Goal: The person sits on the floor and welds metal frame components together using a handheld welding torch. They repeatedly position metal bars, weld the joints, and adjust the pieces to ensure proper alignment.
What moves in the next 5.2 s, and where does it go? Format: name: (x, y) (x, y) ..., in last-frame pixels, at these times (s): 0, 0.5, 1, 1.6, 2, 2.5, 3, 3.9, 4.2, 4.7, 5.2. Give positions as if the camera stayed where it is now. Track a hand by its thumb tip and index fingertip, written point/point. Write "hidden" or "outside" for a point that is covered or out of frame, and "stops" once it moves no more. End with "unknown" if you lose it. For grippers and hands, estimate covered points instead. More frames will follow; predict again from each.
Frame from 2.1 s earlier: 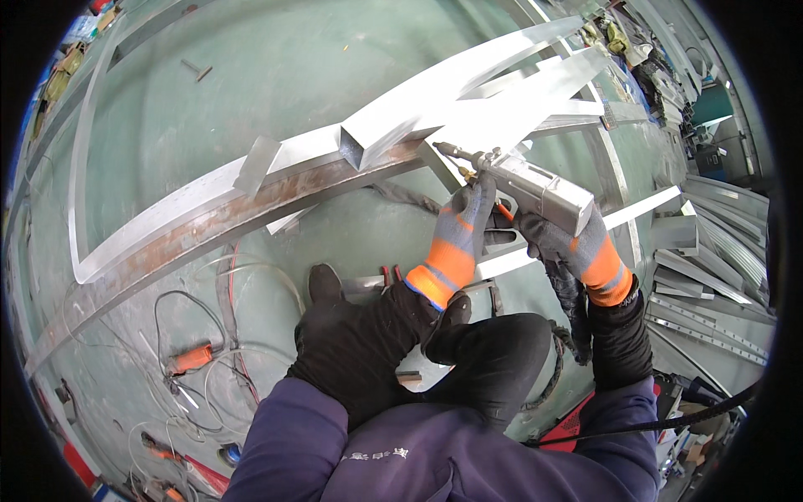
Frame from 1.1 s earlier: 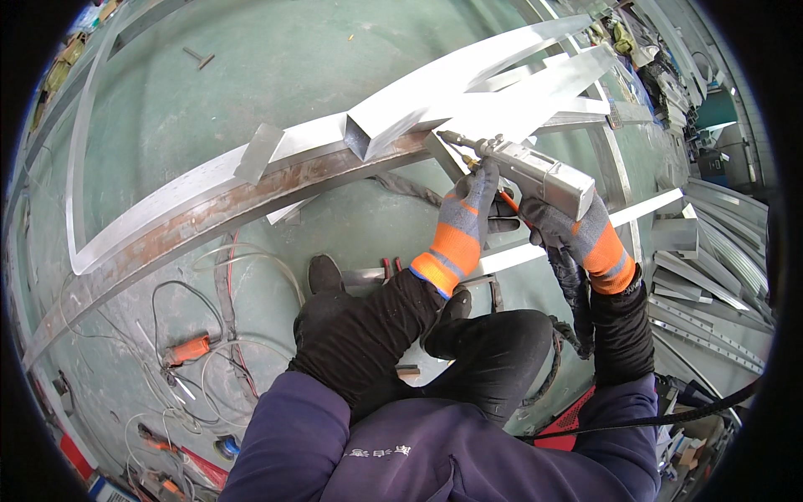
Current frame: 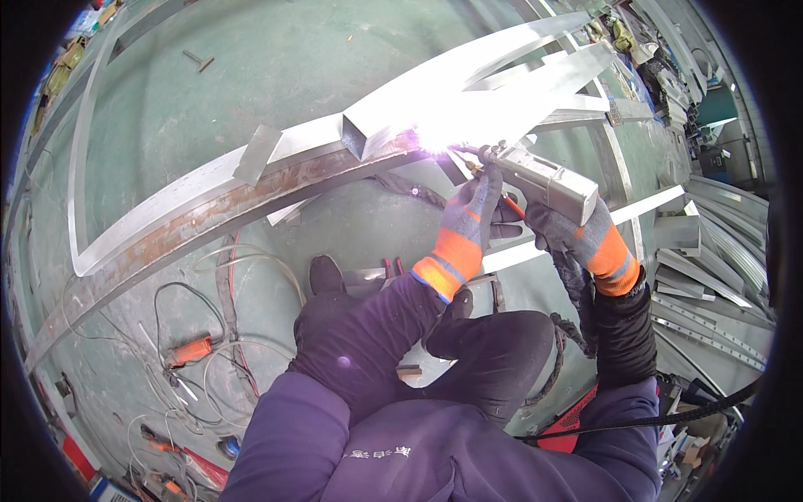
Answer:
silver handheld welding torch: (542, 181) (546, 189) (552, 198) (556, 209) (561, 219) (563, 228) (570, 237) (539, 173) (540, 172) (542, 175) (549, 186)
left hand: (492, 166)/(501, 184) (496, 172)/(506, 189) (499, 181)/(510, 201) (506, 192)/(514, 209) (511, 199)/(518, 216) (516, 211)/(520, 224) (523, 216)/(529, 229) (480, 160)/(492, 169) (480, 158)/(496, 174) (485, 162)/(498, 179) (496, 170)/(504, 187)
right hand: (535, 209)/(530, 194) (539, 216)/(534, 201) (544, 233)/(538, 201) (546, 242)/(541, 212) (549, 248)/(544, 218) (554, 256)/(549, 226) (562, 268)/(556, 239) (530, 204)/(523, 182) (528, 202)/(522, 183) (528, 202)/(520, 176) (540, 218)/(533, 196)

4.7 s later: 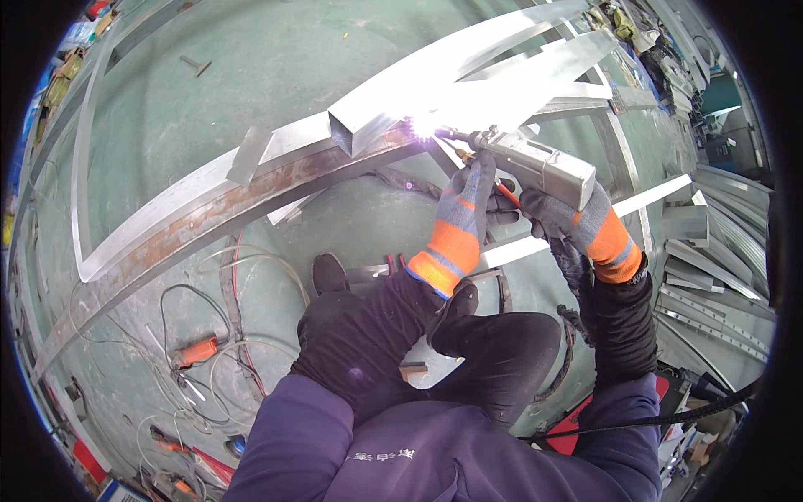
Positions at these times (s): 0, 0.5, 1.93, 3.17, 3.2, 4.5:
silver handheld welding torch: (538, 164) (545, 174) (560, 199) (569, 273) (568, 278) (412, 375)
curved aluminium rectangular tube: (518, 90) (518, 90) (518, 90) (518, 90) (518, 90) (537, 83)
left hand: (481, 153)/(496, 171) (492, 161)/(503, 179) (511, 190)/(521, 201) (551, 262)/(540, 269) (548, 268)/(535, 276) (413, 125)/(414, 135)
right hand: (525, 193)/(516, 166) (539, 210)/(531, 188) (554, 240)/(548, 216) (567, 315)/(569, 289) (564, 322)/(567, 296) (514, 323)/(506, 289)

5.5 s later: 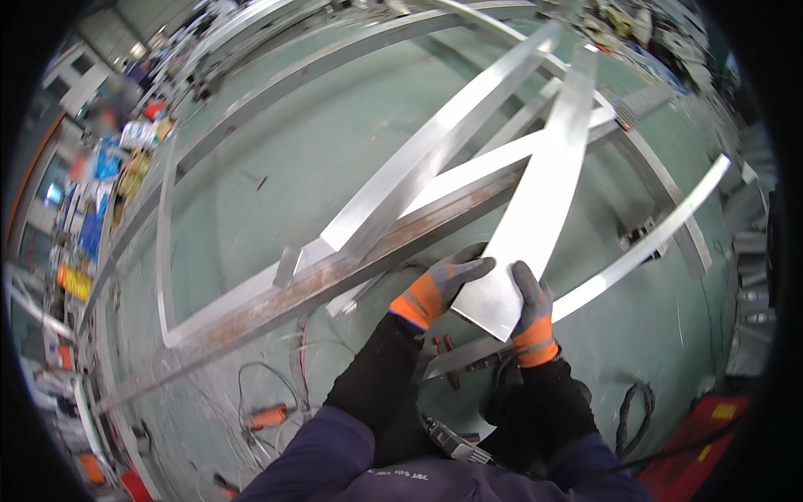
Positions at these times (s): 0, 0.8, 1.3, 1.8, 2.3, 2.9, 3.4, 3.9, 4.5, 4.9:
curved aluminium rectangular tube: (550, 188) (529, 179) (213, 209) (210, 233) (197, 250) (194, 257) stops
curved aluminium rectangular tube: (433, 144) (433, 144) (433, 144) (433, 144) (433, 144) (433, 144) (433, 144) (433, 144) (473, 130) (479, 125)
small metal end plate: (286, 266) (286, 266) (286, 266) (286, 266) (286, 266) (291, 258) (325, 252) (337, 248) (355, 243) (360, 238)
left hand: (492, 257)/(503, 252) (451, 381)/(462, 292) (225, 327)/(222, 296) (206, 297)/(212, 289) (191, 327)/(187, 324) (303, 272)/(282, 263) (340, 266)/(310, 253) (367, 258)/(341, 238) (382, 249)/(357, 230) (386, 245)/(360, 230)
right hand: (510, 287)/(510, 265) (574, 337)/(526, 293) (475, 339)/(473, 315) (467, 343)/(472, 318) (462, 352)/(471, 322) (438, 370)/(450, 346) (418, 361)/(429, 335) (420, 346)/(429, 322) (410, 344)/(421, 321) (399, 305)/(402, 282)

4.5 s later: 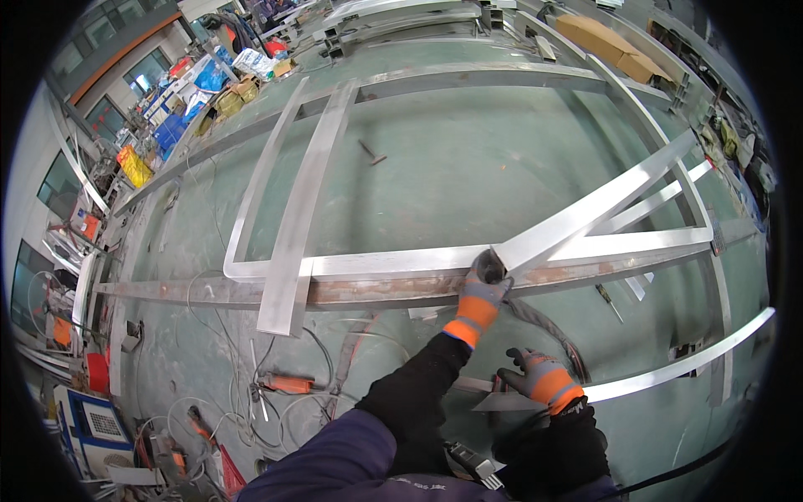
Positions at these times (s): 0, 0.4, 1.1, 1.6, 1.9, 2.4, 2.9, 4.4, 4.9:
right hand: (502, 374)/(513, 356) (524, 336)/(530, 316) (517, 291)/(523, 271) (501, 281)/(500, 260) (505, 283)/(499, 261) (503, 280)/(498, 257) (510, 280)/(510, 261) (512, 283)/(504, 264) (517, 279)/(518, 267)

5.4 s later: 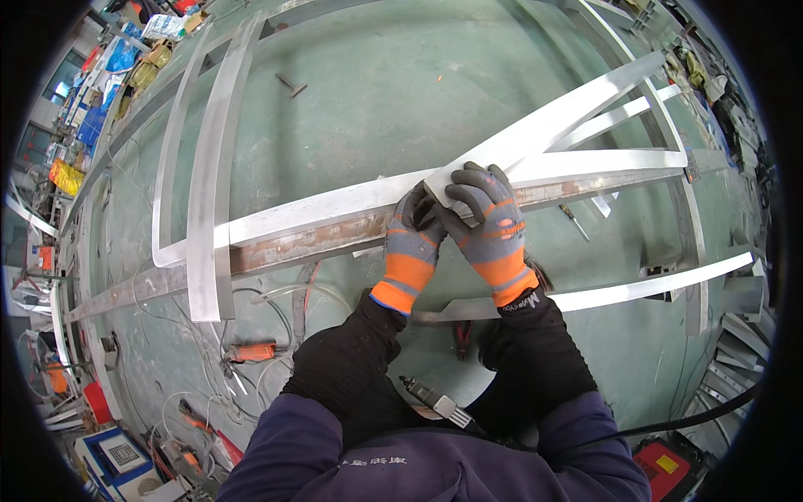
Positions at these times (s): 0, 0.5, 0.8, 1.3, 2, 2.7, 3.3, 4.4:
silver handheld welding torch: (438, 402) (438, 402) (438, 402) (438, 402) (438, 402) (458, 393) (556, 268) (504, 243)
curved aluminium rectangular tube: (552, 119) (551, 122) (548, 133) (561, 129) (548, 127) (539, 127) (527, 123) (516, 125)
small metal end plate: (430, 196) (429, 195) (429, 197) (425, 197) (430, 198) (435, 195) (445, 191) (447, 192)
left hand: (447, 218)/(429, 188) (426, 207)/(426, 187) (424, 202)/(424, 187) (421, 203)/(424, 193) (423, 200)/(428, 202) (441, 199)/(439, 198) (450, 200)/(452, 193) (455, 202)/(456, 193)
right hand: (443, 209)/(453, 192) (441, 208)/(452, 196) (446, 209)/(452, 194) (455, 215)/(445, 200) (483, 300)/(479, 285) (452, 408)/(458, 370) (565, 326)/(570, 259) (521, 281)/(526, 240)

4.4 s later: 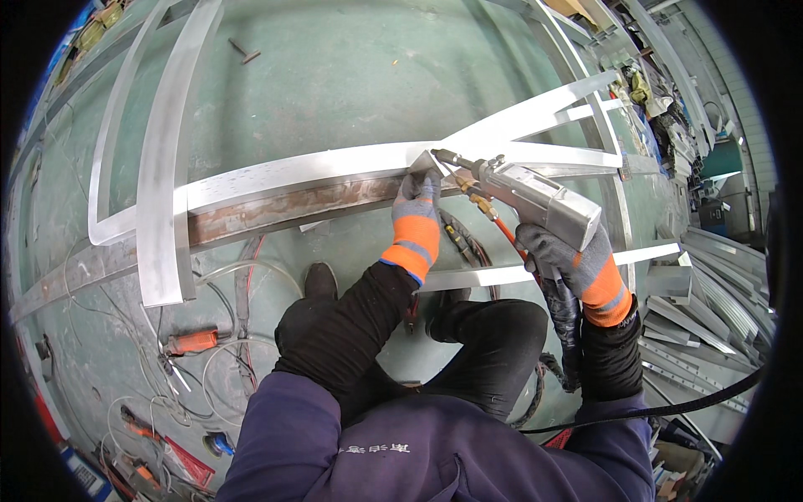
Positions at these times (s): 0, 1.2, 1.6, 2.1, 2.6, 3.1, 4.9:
silver handheld welding torch: (537, 201) (545, 214) (549, 223) (553, 231) (567, 229) (541, 203) (548, 227)
left hand: (428, 176)/(426, 168) (426, 175)/(423, 160) (423, 171)/(425, 161) (422, 169)/(426, 162) (463, 203)/(478, 202) (458, 183)/(474, 187) (472, 201)/(488, 207)
right hand: (537, 234)/(527, 206) (546, 244)/(538, 224) (544, 252)/(539, 235) (548, 261)/(541, 246) (562, 269)/(558, 229) (535, 238)/(529, 219) (545, 258)/(539, 243)

